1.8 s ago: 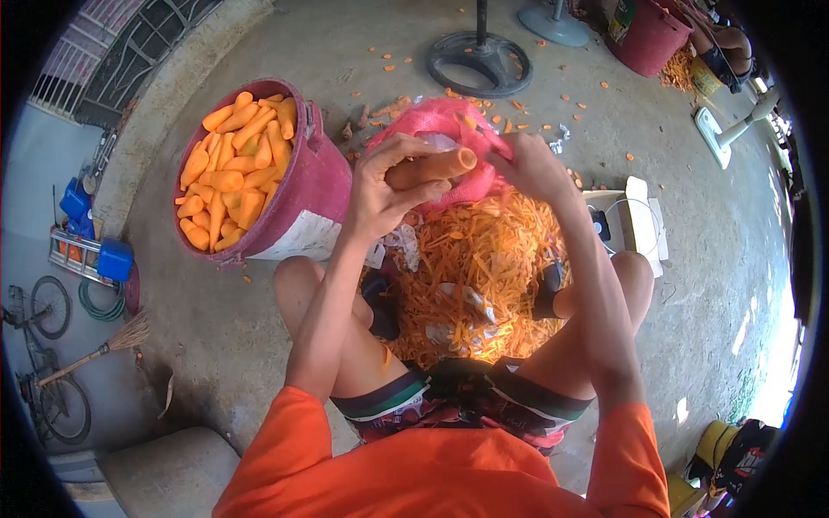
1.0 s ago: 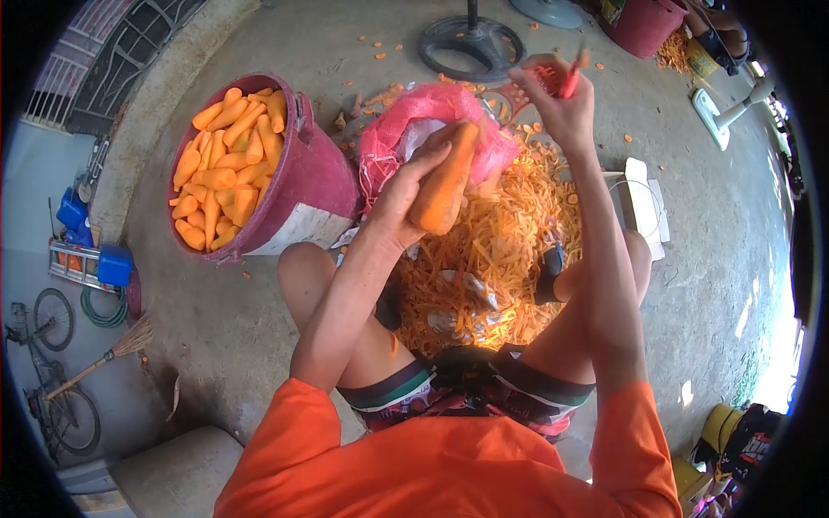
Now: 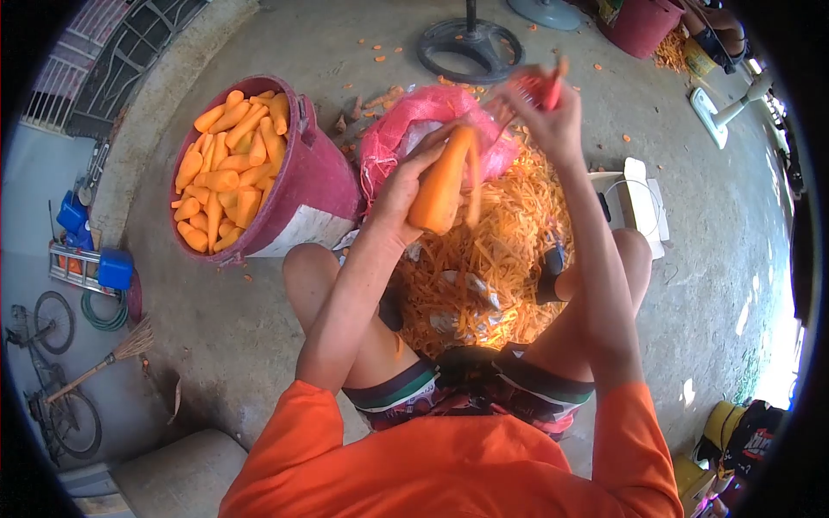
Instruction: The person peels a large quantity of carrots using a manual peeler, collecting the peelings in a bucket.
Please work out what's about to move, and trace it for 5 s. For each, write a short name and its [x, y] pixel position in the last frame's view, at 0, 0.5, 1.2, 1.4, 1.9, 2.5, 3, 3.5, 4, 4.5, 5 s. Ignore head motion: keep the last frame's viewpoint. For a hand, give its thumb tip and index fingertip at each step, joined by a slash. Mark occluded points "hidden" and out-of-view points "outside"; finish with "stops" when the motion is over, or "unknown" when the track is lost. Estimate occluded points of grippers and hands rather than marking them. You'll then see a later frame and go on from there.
red vegetable peeler: [516, 100] [472, 143] [454, 177] [516, 94] [449, 181] [477, 141] [500, 104] [473, 134] [466, 138] [504, 92] [504, 100]
pink-handled knife: [554, 85] [527, 117] [499, 151] [562, 77] [495, 151] [533, 110] [543, 84] [532, 97] [508, 122] [552, 68] [547, 77]
left hand: [440, 144]/[457, 127] [440, 139]/[455, 121] [434, 134]/[454, 122] [429, 143]/[452, 131] [426, 130]/[447, 124] [436, 146]/[460, 137] [438, 151]/[460, 140] [426, 138]/[449, 127] [428, 142]/[449, 131] [431, 146]/[453, 134] [421, 156]/[444, 158]
right hand: [496, 97]/[506, 85] [453, 135]/[468, 117] [438, 161]/[447, 141] [500, 87]/[510, 77] [448, 143]/[457, 124] [460, 137]/[467, 126] [478, 100]/[488, 84] [453, 127]/[468, 103] [450, 139]/[458, 116] [488, 82]/[500, 80] [495, 88]/[506, 80]

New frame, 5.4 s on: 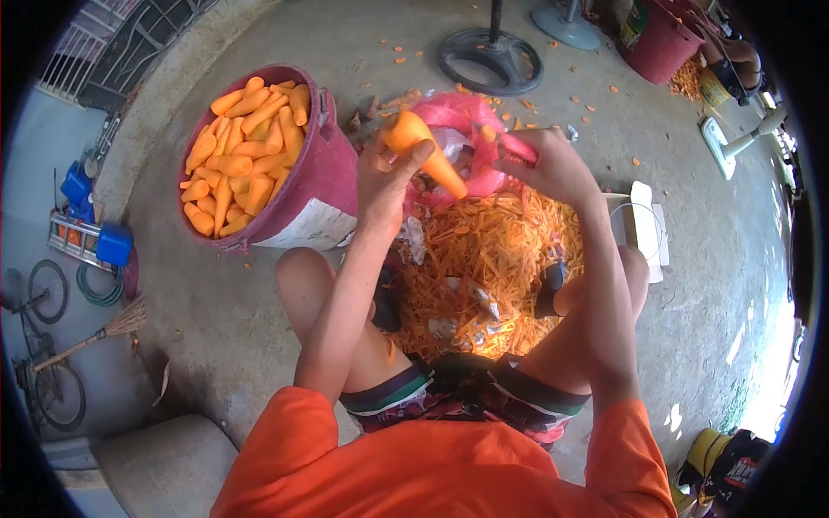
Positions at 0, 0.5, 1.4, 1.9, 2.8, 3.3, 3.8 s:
large tapered carrot: [425, 153] [432, 151] [436, 203] [275, 140] [267, 149] stops
slender blemished carrot: hidden hidden hidden hidden hidden [460, 156] [417, 123]
red vegetable peeler: hidden hidden hidden [528, 203] [575, 184] [575, 191] [534, 215]
pink-handled knife: [510, 144] [474, 159] [505, 142] [504, 153] [568, 145] [572, 149] [516, 165]
left hand: [432, 148]/[413, 116] [460, 165]/[438, 135] [435, 239]/[446, 196] [243, 162]/[277, 127] [465, 152]/[460, 157] [465, 163]/[461, 161] [428, 134]/[408, 121]
right hand: [502, 164]/[508, 154] [474, 171]/[477, 154] [502, 158]/[521, 160] [507, 173]/[521, 165] [563, 154]/[572, 149] [566, 160]/[575, 154] [524, 187]/[534, 177]

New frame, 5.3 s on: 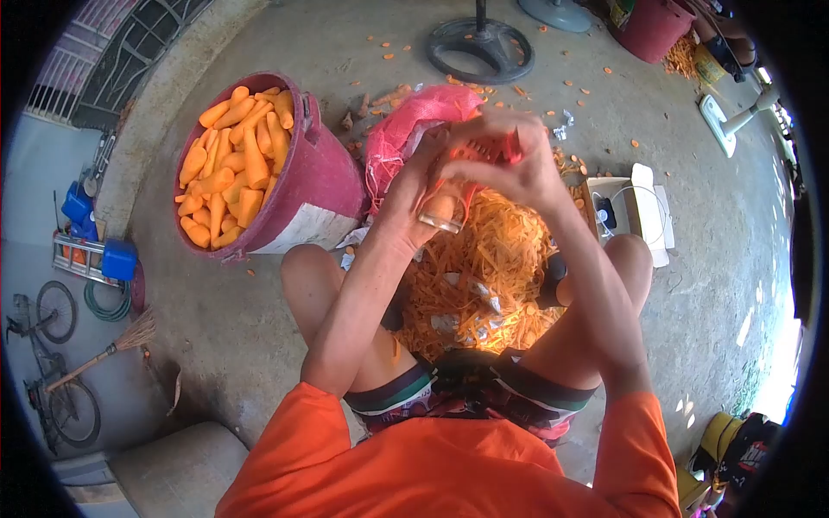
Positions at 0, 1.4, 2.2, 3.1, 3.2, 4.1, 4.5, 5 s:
slender blemished carrot: [440, 188] [439, 177] [431, 175] [443, 176] [440, 183] [437, 171] [436, 158] [446, 172]
red vegetable peeler: [464, 175] [466, 187] [464, 171] [515, 105] [468, 174] [458, 162] [468, 154] [481, 142]
pink-handled knife: [513, 144] [508, 163] [510, 148] [561, 84] [511, 149] [504, 129] [530, 110] [537, 113]
left hand: [432, 125]/[452, 125] [433, 130]/[455, 131] [417, 137]/[444, 132] [435, 138]/[460, 137] [434, 136]/[455, 131] [429, 130]/[455, 129] [424, 118]/[443, 111] [433, 134]/[457, 130]
right hand: [449, 172]/[454, 144] [457, 167]/[471, 150] [447, 168]/[458, 152] [490, 99]/[506, 89] [449, 169]/[461, 148] [447, 153]/[459, 131] [459, 132]/[472, 116] [468, 133]/[483, 121]

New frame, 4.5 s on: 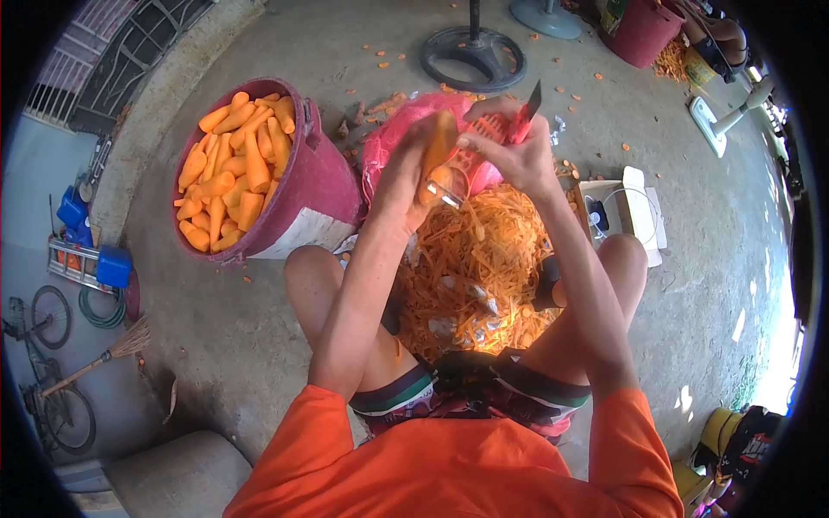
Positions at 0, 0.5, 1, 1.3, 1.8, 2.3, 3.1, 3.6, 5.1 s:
slender blemished carrot: [437, 161] [446, 174] [440, 173] [441, 179] [443, 173] [451, 184] [448, 180] [453, 190] [440, 158]
red vegetable peeler: [468, 155] [480, 145] [511, 106] [516, 101] [462, 157] [515, 105] [497, 135] [496, 135] hidden
pink-handled knife: [526, 114] [532, 117] [564, 90] [569, 86] [512, 118] [571, 84] [551, 107] [536, 111] [505, 133]
left hand: [426, 121]/[443, 115] [434, 138]/[456, 134] [430, 138]/[453, 132] [430, 139]/[457, 139] [431, 131]/[452, 127] [447, 146]/[465, 137] [441, 138]/[462, 134] [447, 140]/[469, 143] [460, 172]/[459, 158]
right hand: [459, 135]/[471, 120] [468, 136]/[481, 124] [486, 110]/[494, 94] [503, 86]/[512, 80] [453, 147]/[464, 126] [505, 90]/[514, 84] [475, 127]/[489, 116] [473, 145]/[479, 134] [487, 139]/[506, 144]

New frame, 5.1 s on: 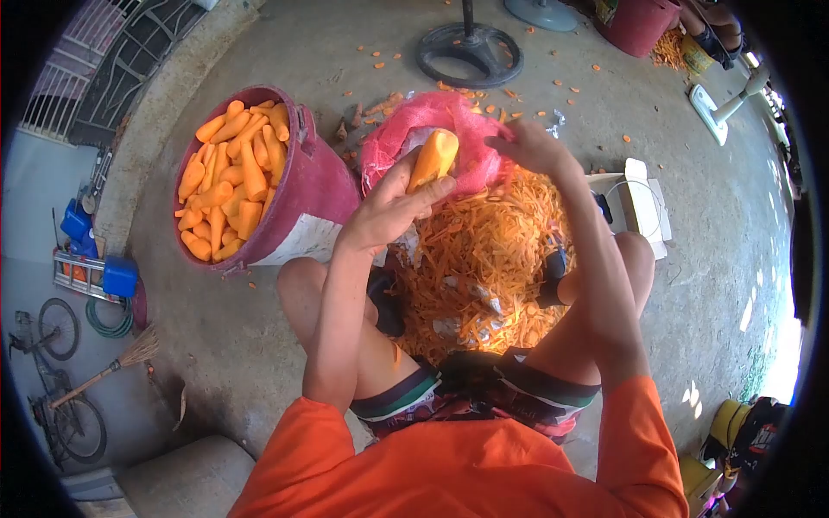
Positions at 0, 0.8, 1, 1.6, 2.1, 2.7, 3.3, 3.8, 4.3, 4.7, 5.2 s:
slender blemished carrot: [433, 161] [429, 156] [424, 159] [428, 130] [430, 133] [250, 129] hidden hidden hidden hidden hidden
thick stubby carrot: hidden hidden hidden hidden hidden hidden hidden [422, 168] [402, 109] [444, 159] [433, 160]
red vegetable peeler: hidden hidden [507, 186] [471, 214] [494, 184] [512, 190] [538, 187] [559, 165] [535, 201] [489, 216] [483, 204]
pink-handled knife: [500, 131] [472, 137] [495, 125] [448, 154] [487, 126] [502, 135] [536, 133] [553, 136] [520, 146] [468, 160] [458, 147]
left hand: [453, 175]/[452, 160] [449, 164]/[441, 149] [438, 171]/[428, 145] [431, 153]/[406, 126] [435, 158]/[409, 134] [245, 151]/[267, 139] [419, 179]/[419, 180] [409, 184]/[412, 181] [385, 105]/[407, 108] [446, 163]/[437, 142] [429, 164]/[428, 153]
right hand: [482, 138]/[502, 142] [473, 154]/[482, 150] [497, 143]/[511, 144] [462, 174]/[461, 162] [484, 139]/[491, 139] [500, 150]/[518, 150] [527, 144]/[541, 143] [560, 145]/[559, 137] [523, 162]/[529, 156] [485, 177]/[482, 156] [477, 163]/[479, 154]

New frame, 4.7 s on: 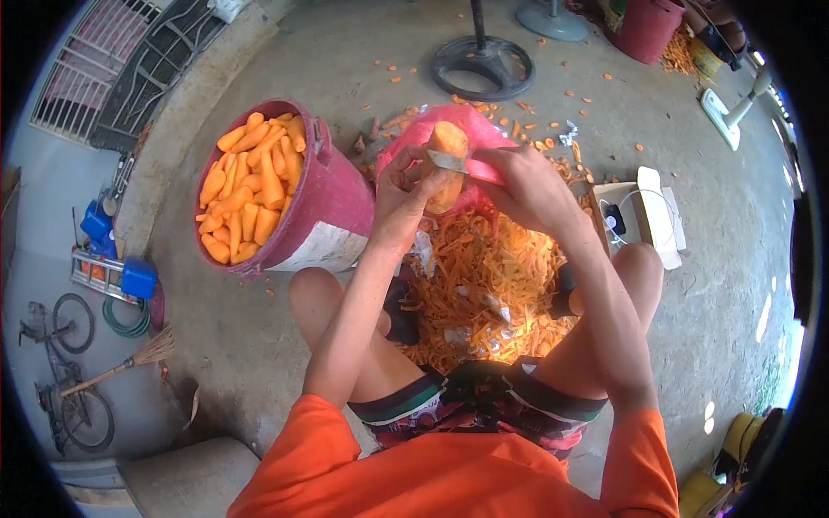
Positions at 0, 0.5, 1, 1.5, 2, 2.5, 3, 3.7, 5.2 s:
thick stubby carrot: [444, 166] [436, 168] [396, 180] [443, 180] [425, 163] [424, 163] [424, 162] [422, 192] [437, 195]
red vegetable peeler: [490, 220] [488, 211] [553, 192] [493, 218] [514, 211] [482, 234] [483, 234] [537, 166] [504, 127]
pink-handled knife: [469, 167] [463, 156] [542, 142] [477, 179] [504, 157] [463, 189] [457, 190] [545, 118] [558, 91]
left hand: [445, 169]/[439, 151] [432, 172]/[433, 162] [380, 185]/[401, 163] [426, 186]/[438, 161] [415, 161]/[427, 140] [438, 200]/[423, 138] [445, 195]/[415, 132] [417, 231]/[435, 157] [443, 246]/[442, 154]
right hand: [485, 183]/[482, 163] [481, 171]/[483, 163] [545, 152]/[558, 157] [484, 193]/[483, 184] [503, 174]/[513, 169] [474, 204]/[468, 187] [481, 204]/[464, 184] [529, 139]/[544, 142] [485, 117]/[497, 107]

